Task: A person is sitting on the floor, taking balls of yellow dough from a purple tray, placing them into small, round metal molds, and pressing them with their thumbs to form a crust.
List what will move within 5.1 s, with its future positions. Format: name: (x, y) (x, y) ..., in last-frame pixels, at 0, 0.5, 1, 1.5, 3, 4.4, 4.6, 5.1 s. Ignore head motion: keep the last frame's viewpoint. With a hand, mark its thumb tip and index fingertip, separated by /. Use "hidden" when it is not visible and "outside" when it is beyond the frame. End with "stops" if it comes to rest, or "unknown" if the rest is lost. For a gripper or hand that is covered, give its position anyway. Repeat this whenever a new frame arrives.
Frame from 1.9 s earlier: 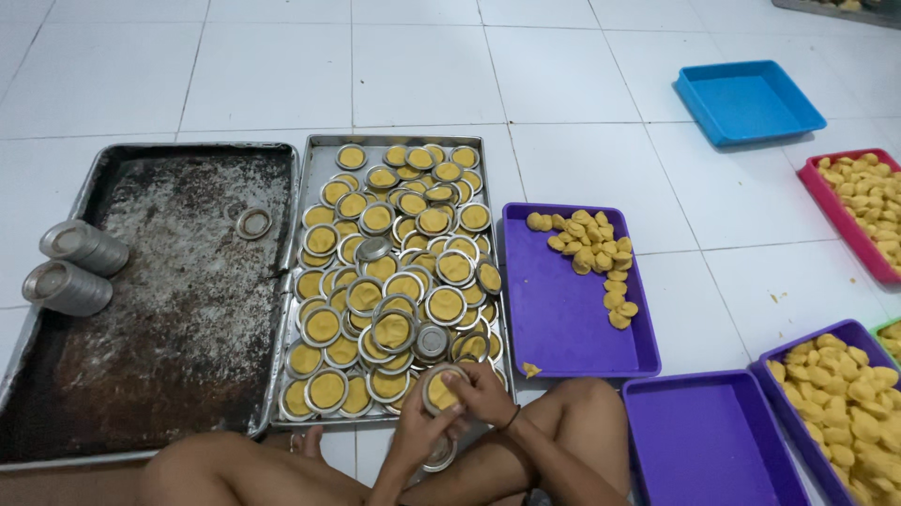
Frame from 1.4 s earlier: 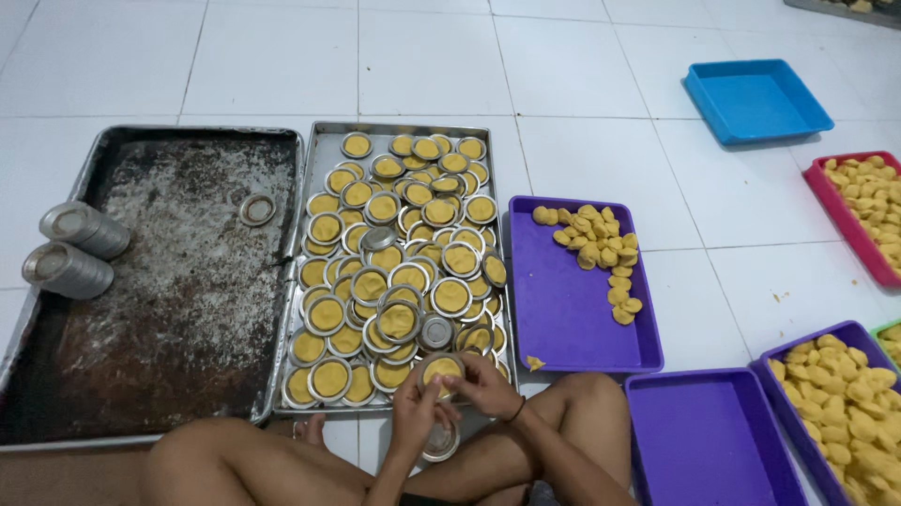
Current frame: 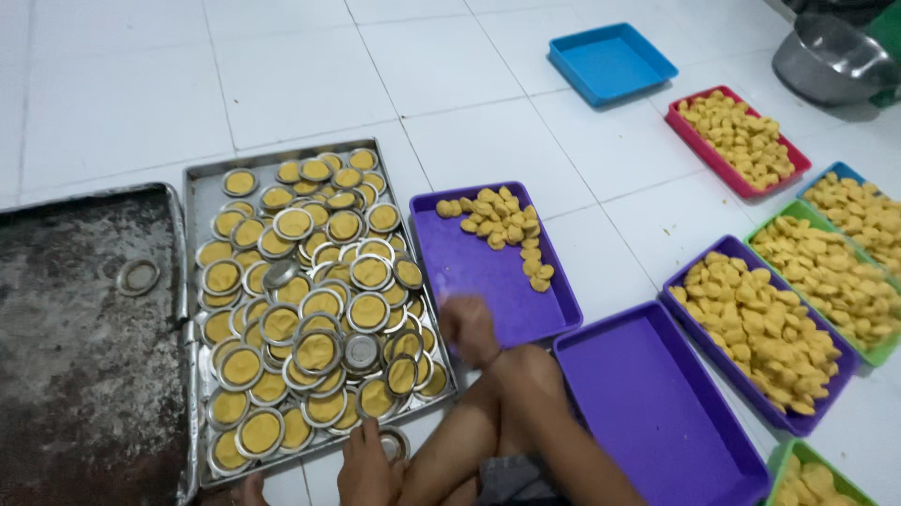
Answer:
small round metal mold: (389, 446) (370, 412) (364, 405) (364, 407) (367, 366) (300, 228) stops
small round metal mold: hidden (384, 458) (384, 458) (384, 458) (384, 458) (372, 402) stops
yellow dough ball: (447, 301) (384, 375) (375, 398) (373, 403) (378, 361) (300, 228) stops
left hand: (405, 470)/(380, 434) (357, 410)/(354, 400) (359, 403)/(368, 385) (376, 404)/(374, 390) (359, 391)/(342, 373) (373, 402)/(383, 396) (379, 399)/(387, 391) (381, 404)/(387, 392)
right hand: (453, 325)/(447, 344) (375, 394)/(374, 368) (364, 402)/(370, 410) (367, 396)/(373, 414) (371, 370)/(374, 360) (532, 288)/(542, 265) (535, 288)/(532, 282) (502, 285)/(505, 284)

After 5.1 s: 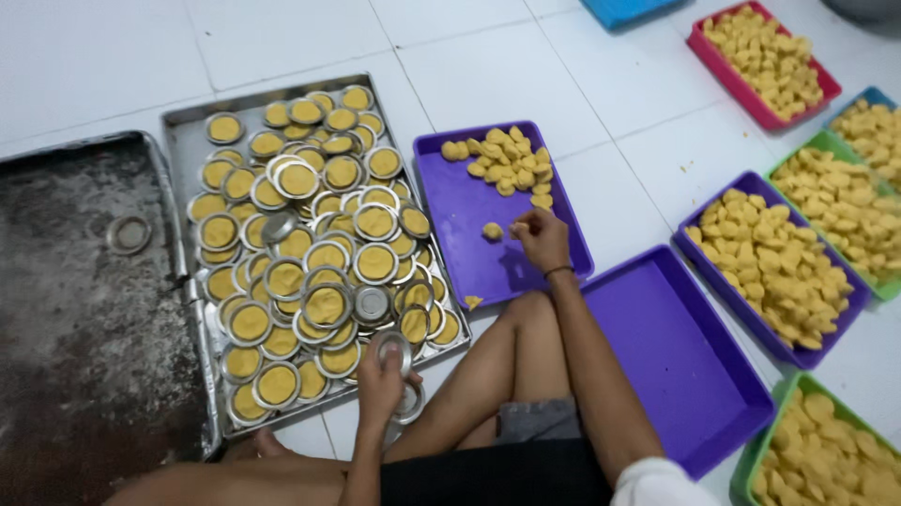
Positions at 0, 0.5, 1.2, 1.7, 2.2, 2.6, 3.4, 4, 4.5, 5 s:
small round metal mold: (390, 351) (396, 345) (383, 335) (394, 339) (331, 209) (312, 194) stops
small round metal mold: (407, 401) (407, 401) (407, 401) (407, 401) (402, 395) (406, 393) (378, 343) (391, 340) (391, 356) (363, 355)
yellow dough ball: (521, 228) (436, 304) (388, 336) (395, 340) (331, 209) (312, 194) stops
yellow dough ball: (491, 231) (491, 231) (491, 231) (491, 231) (491, 231) (481, 233) (377, 343) (390, 339) (394, 358) (364, 355)
left hand: (395, 356)/(399, 344) (396, 339)/(399, 334) (364, 336)/(369, 315) (395, 344)/(390, 324) (423, 422)/(395, 373) (410, 408)/(412, 381) (381, 347)/(377, 330) (397, 348)/(389, 321) (376, 344)/(372, 335) (334, 360)/(342, 333)
right hand: (515, 232)/(518, 231) (422, 304)/(439, 321) (383, 342)/(384, 342) (386, 331)/(392, 342) (444, 238)/(443, 221) (482, 217)/(481, 217) (386, 337)/(373, 305) (392, 326)/(397, 339) (380, 342)/(386, 337) (379, 364)/(376, 346)

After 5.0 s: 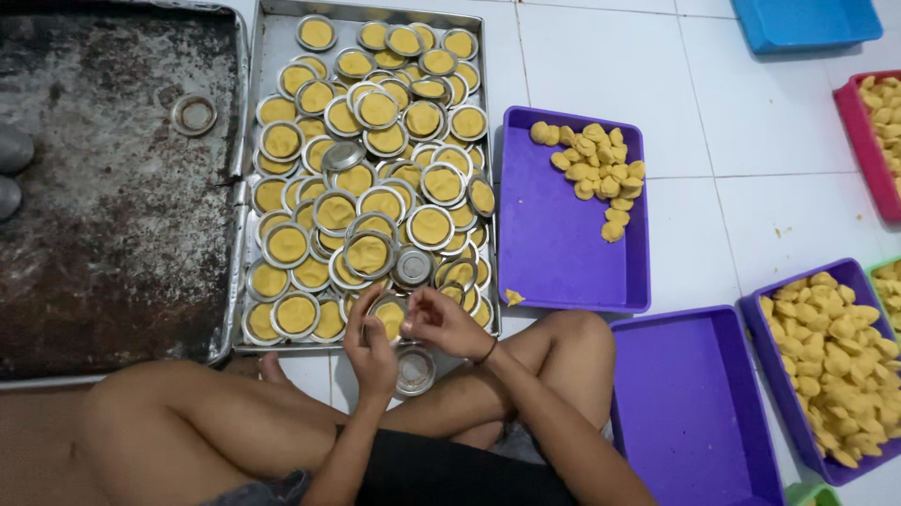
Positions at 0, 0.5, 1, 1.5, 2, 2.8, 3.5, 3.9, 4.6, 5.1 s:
small round metal mold: (387, 319) (358, 203) (347, 173) stops
small round metal mold: hidden (355, 320) (390, 323) (389, 300) (400, 305) (401, 301) (419, 307) (429, 318) (429, 257) (368, 130)
yellow dough ball: (389, 319) (358, 203) (347, 173) stops
yellow dough ball: (612, 231) (612, 231) (576, 227) (384, 302) (396, 306) (398, 303) (416, 309) (427, 319) (429, 256) (369, 129)
left hand: (364, 322)/(378, 295) (349, 318)/(351, 297) (392, 321)/(390, 302) (380, 303)/(385, 296) (410, 312)/(408, 297) (401, 314)/(399, 302) (428, 328)/(419, 303) (429, 323)/(432, 302) (437, 327)/(404, 296) (418, 397)/(409, 360)
right hand: (403, 336)/(405, 317) (483, 275)/(482, 249) (568, 225)/(569, 223) (388, 316)/(382, 282) (402, 299)/(402, 309) (522, 309)/(515, 309) (495, 309)/(491, 283) (434, 317)/(423, 300) (462, 286)/(453, 273) (552, 197)/(588, 203)

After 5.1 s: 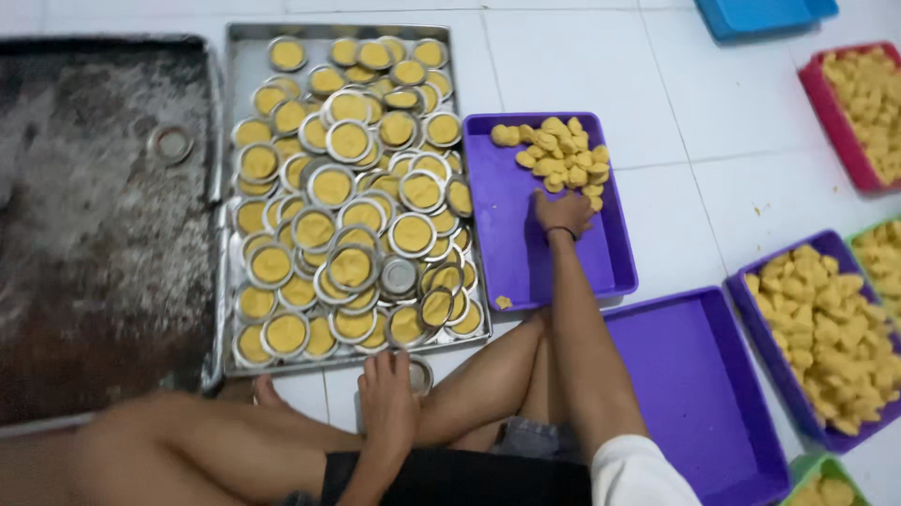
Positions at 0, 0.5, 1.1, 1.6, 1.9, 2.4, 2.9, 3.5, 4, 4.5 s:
small round metal mold: (412, 375) (436, 360) (401, 328) (400, 324) (405, 323) (407, 328) (404, 341) (367, 144) stops
small round metal mold: hidden hidden hidden hidden hidden hidden hidden (383, 350) (334, 376) (336, 373)
yellow dough ball: hidden (534, 185) (402, 324) (403, 325) (406, 323) (408, 329) (407, 346) (367, 144) stops
left hand: (418, 402)/(406, 365) (438, 353)/(430, 369) (379, 330)/(402, 329) (392, 326)/(401, 324) (414, 334)/(411, 320) (404, 328)/(397, 317) (400, 328)/(401, 335) (384, 345)/(390, 336) (332, 382)/(314, 373) (336, 376)/(332, 362)
right hand: (534, 193)/(570, 195) (524, 206)/(545, 180) (400, 341)/(397, 318) (404, 323)/(397, 314) (408, 322)/(403, 309) (410, 320)/(408, 304) (408, 340)/(410, 329) (429, 296)/(435, 287) (447, 287)/(450, 279) (439, 304)/(441, 295)

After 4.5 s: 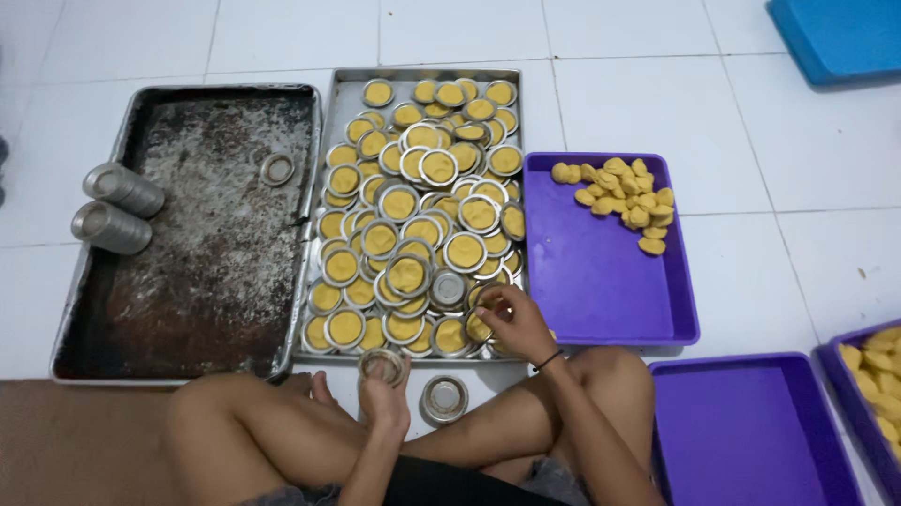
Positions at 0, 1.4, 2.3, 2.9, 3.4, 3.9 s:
metal tray of filled molds: (420, 214) (444, 56) outside stops
small round metal mold: (381, 368) (473, 170) (413, 200) hidden hidden hidden
left hand: (381, 370)/(380, 358) (474, 153)/(475, 160) (409, 194)/(416, 188) unknown
right hand: (481, 317)/(484, 309) (479, 295)/(497, 273) (470, 299)/(481, 281) outside unknown

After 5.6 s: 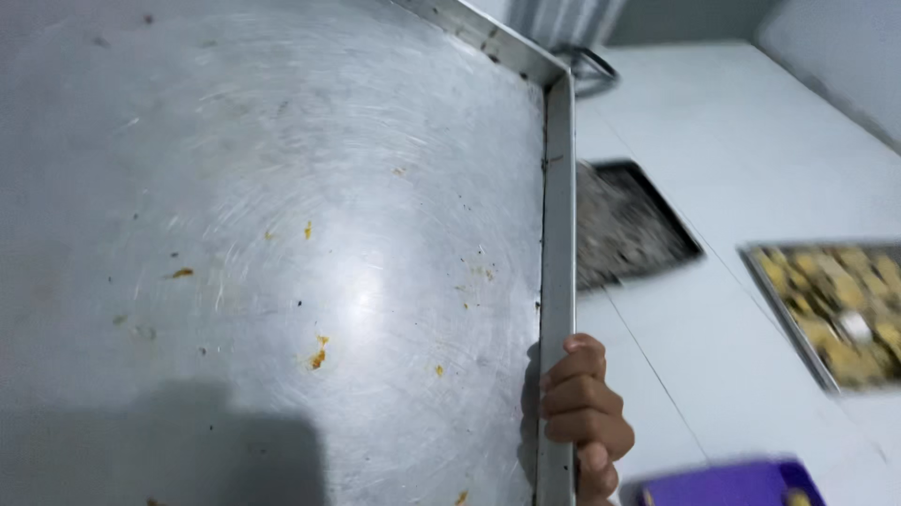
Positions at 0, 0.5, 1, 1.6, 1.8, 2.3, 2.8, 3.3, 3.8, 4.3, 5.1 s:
metal tray of filled molds: (838, 312) (838, 312) (838, 312) (838, 312) (838, 312) (838, 312) (864, 267) (838, 266) (838, 267) hidden hidden
empty silver baking tray: hidden hidden (726, 356) (682, 320) (686, 328) (715, 330) (764, 322) (787, 302) (780, 292) (825, 274) (824, 283)
small round metal mold: hidden hidden hidden (574, 290) (583, 289) (573, 301) (590, 333) (589, 338) (591, 337) (577, 343) (571, 349)
left hand: (580, 351)/(555, 396) outside/(631, 500) (702, 367)/(734, 396) (594, 304)/(587, 297) (595, 305)/(595, 299) (593, 296)/(593, 299) (587, 342)/(597, 331) (585, 352)/(597, 336) (589, 349)/(599, 334) (578, 355)/(584, 344) (572, 361)/(581, 347)

